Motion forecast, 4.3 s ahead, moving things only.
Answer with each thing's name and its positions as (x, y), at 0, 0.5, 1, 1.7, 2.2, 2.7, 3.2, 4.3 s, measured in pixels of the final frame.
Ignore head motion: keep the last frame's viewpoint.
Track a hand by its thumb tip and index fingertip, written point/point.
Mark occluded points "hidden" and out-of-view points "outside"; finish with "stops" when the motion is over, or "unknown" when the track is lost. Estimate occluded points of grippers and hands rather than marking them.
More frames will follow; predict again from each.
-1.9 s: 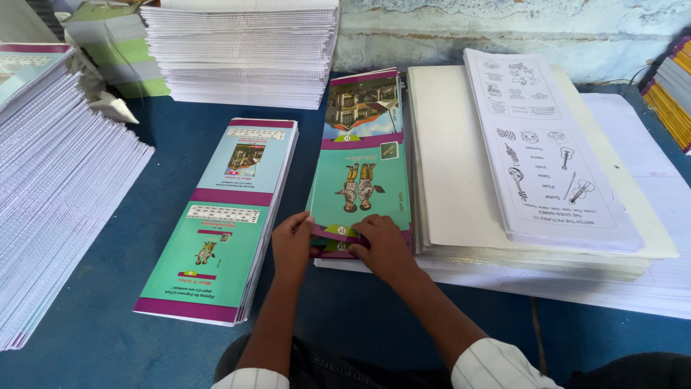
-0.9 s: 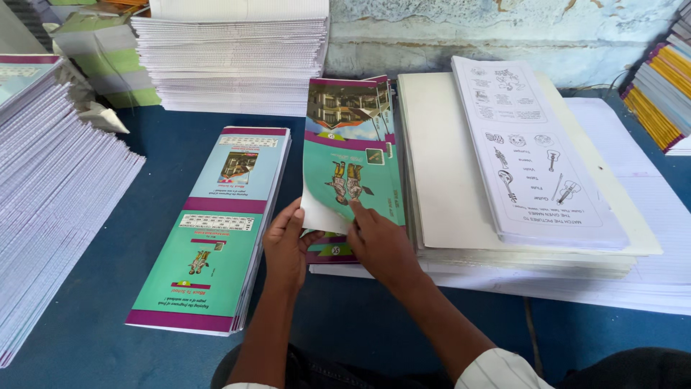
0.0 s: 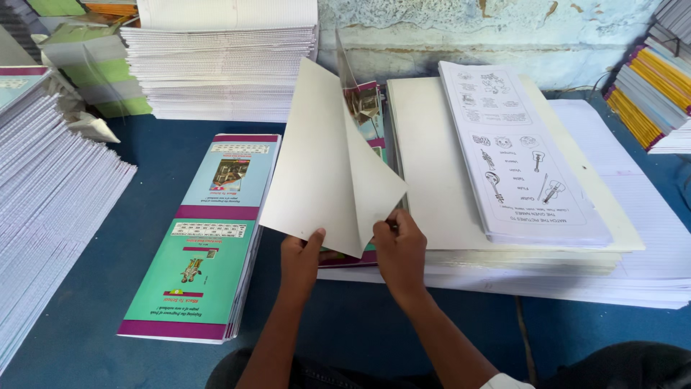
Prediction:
teal and purple notebook cover: (340, 164) (356, 164) (351, 162) (343, 168) (343, 168) (344, 167) (351, 166) (355, 168)
left hand: (321, 229)/(325, 228) (331, 235)/(332, 237) (318, 235)/(336, 241) (350, 245)/(349, 246) (352, 244)/(352, 248) (355, 245)/(354, 249) stops
right hand: (380, 224)/(377, 228) (404, 234)/(397, 239) (416, 233)/(400, 240) (431, 227)/(424, 254) (469, 196)/(482, 230) (471, 206)/(495, 192) (484, 200)/(494, 209) (518, 201)/(562, 212)

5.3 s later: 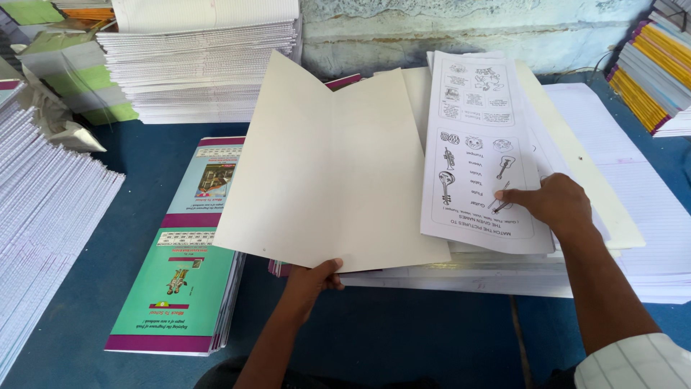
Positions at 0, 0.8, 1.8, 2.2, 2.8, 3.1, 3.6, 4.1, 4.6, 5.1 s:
teal and purple notebook cover: (335, 173) (335, 173) (322, 175) (315, 175) (302, 176) (303, 176) (300, 178) (302, 175) (354, 168) (361, 177)
folded picture worksheet pages: (480, 149) (478, 148) (411, 157) (394, 160) (380, 167) (380, 169) (377, 171) (376, 172) (395, 153) hidden
left hand: (338, 259)/(337, 258) (336, 260)/(337, 262) (334, 268)/(338, 258) (335, 277)/(345, 259) (346, 279)/(348, 258) (335, 261)/(346, 250) (324, 246)/(343, 250) (329, 251)/(344, 248) (336, 252)/(342, 243) (336, 256)/(338, 242)
right hand: (500, 202)/(534, 209) (511, 186)/(517, 186) (447, 189)/(449, 174) (431, 191)/(436, 175) (418, 198)/(424, 182) (417, 200)/(422, 184) (415, 203)/(420, 186) (413, 205)/(418, 188) (412, 189)/(408, 194) (421, 161)/(417, 176)

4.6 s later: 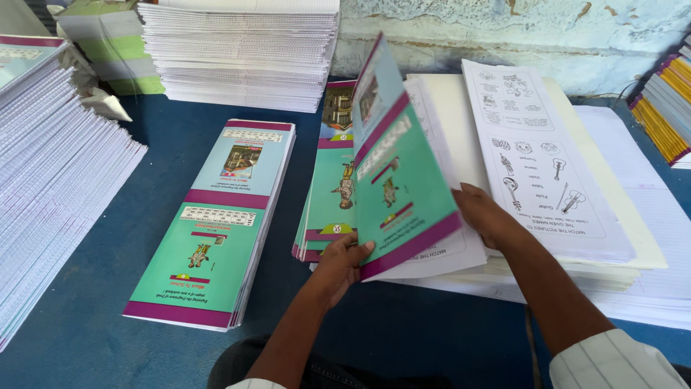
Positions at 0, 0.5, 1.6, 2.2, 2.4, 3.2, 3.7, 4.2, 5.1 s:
teal and purple notebook cover: (395, 162) (401, 172) (403, 186) (391, 192) (395, 192) (395, 168) (442, 168) (439, 180) (448, 185)
left hand: (372, 241)/(374, 235) (373, 245)/(370, 233) (379, 243)/(381, 225) (373, 241)/(378, 234) (364, 234)/(372, 231) (366, 216)/(363, 198) (383, 246)/(383, 222) (387, 253)/(380, 225) (396, 252)/(392, 235)
right hand: (450, 188)/(442, 195) (464, 162)/(453, 178) (420, 187)/(411, 161) (411, 198)/(407, 172) (417, 201)/(408, 167) (459, 254)/(454, 223) (474, 230)/(474, 208) (474, 236)/(480, 203) (478, 234)/(485, 207)

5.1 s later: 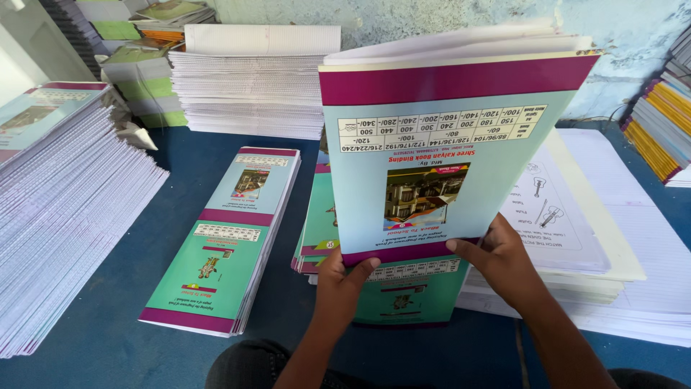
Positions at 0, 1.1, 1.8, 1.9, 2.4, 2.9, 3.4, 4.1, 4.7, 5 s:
teal and purple notebook cover: (423, 200) (408, 194) (349, 158) (335, 155) (273, 156) (223, 190) (224, 221) (228, 225) (230, 225) (224, 223)
left hand: (376, 259)/(374, 245) (367, 287)/(363, 271) (305, 228)/(288, 200) (288, 221)/(271, 190) (225, 210)/(207, 175) (175, 233)/(165, 199) (183, 251)/(174, 224) (188, 257)/(182, 241) (187, 256)/(185, 238) (184, 252)/(179, 228)
right hand: (451, 244)/(460, 220) (448, 261)/(443, 251) (385, 202)/(384, 194) (369, 197)/(370, 188) (300, 194)/(304, 187) (241, 227)/(251, 200) (242, 253)/(249, 228) (245, 258)/(254, 236) (239, 255)/(246, 249) (247, 238)/(251, 236)

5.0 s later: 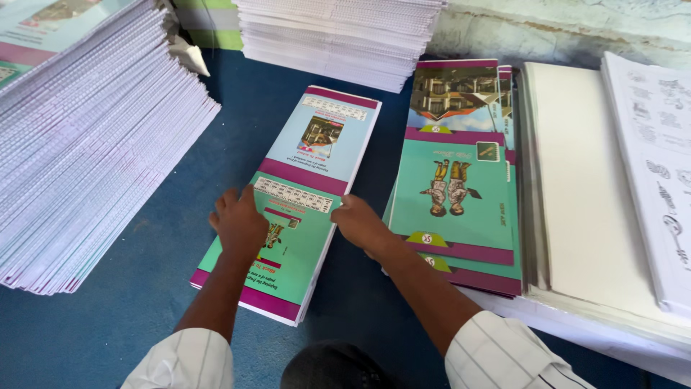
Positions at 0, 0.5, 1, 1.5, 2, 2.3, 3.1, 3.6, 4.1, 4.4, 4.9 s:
teal and purple notebook cover: (453, 155) (453, 155) (453, 156) (460, 157) (462, 158) (463, 158) (463, 152) (473, 166) stops
left hand: (254, 216)/(250, 186) (360, 206)/(359, 197) (392, 233)/(386, 222) (401, 229)/(390, 214) (408, 229)/(392, 207) (412, 228)/(394, 205) (457, 247)/(449, 237) (448, 245)/(447, 239) (454, 254)/(458, 274) (441, 247)/(444, 252) (479, 278)/(469, 267)
right hand: (334, 216)/(333, 210) (414, 210)/(408, 196) (461, 251)/(463, 228) (445, 260)/(464, 237) (458, 255)/(473, 232) (476, 257)/(478, 229) (530, 246)/(527, 242) (548, 270)/(545, 267) (561, 284)/(550, 287) (563, 286)/(547, 289) (570, 289)/(554, 294)

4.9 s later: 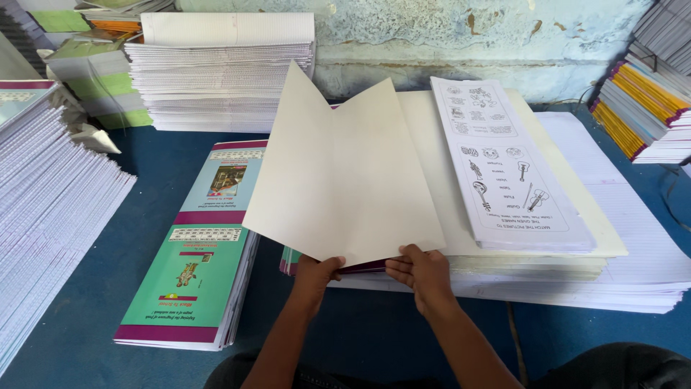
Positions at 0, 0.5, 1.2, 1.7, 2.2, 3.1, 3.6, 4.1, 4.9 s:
folded picture worksheet pages: (499, 158) (499, 158) (500, 156) (484, 158) (444, 168) (444, 170) (438, 169) (411, 168) (389, 173)
left hand: (343, 257)/(340, 253) (343, 259)/(341, 256) (347, 261)/(344, 253) (350, 261)/(348, 259) (349, 262)/(347, 259) (349, 263)/(348, 261) (350, 264)/(346, 262) (352, 260)/(350, 258) (345, 268)/(354, 255)
right hand: (403, 246)/(399, 254) (453, 230)/(460, 234) (466, 216)/(478, 205) (455, 207)/(465, 213) (403, 224)/(413, 228) (467, 199)/(498, 195) (463, 189)/(468, 182) (436, 185)/(438, 174) (411, 185)/(414, 175)

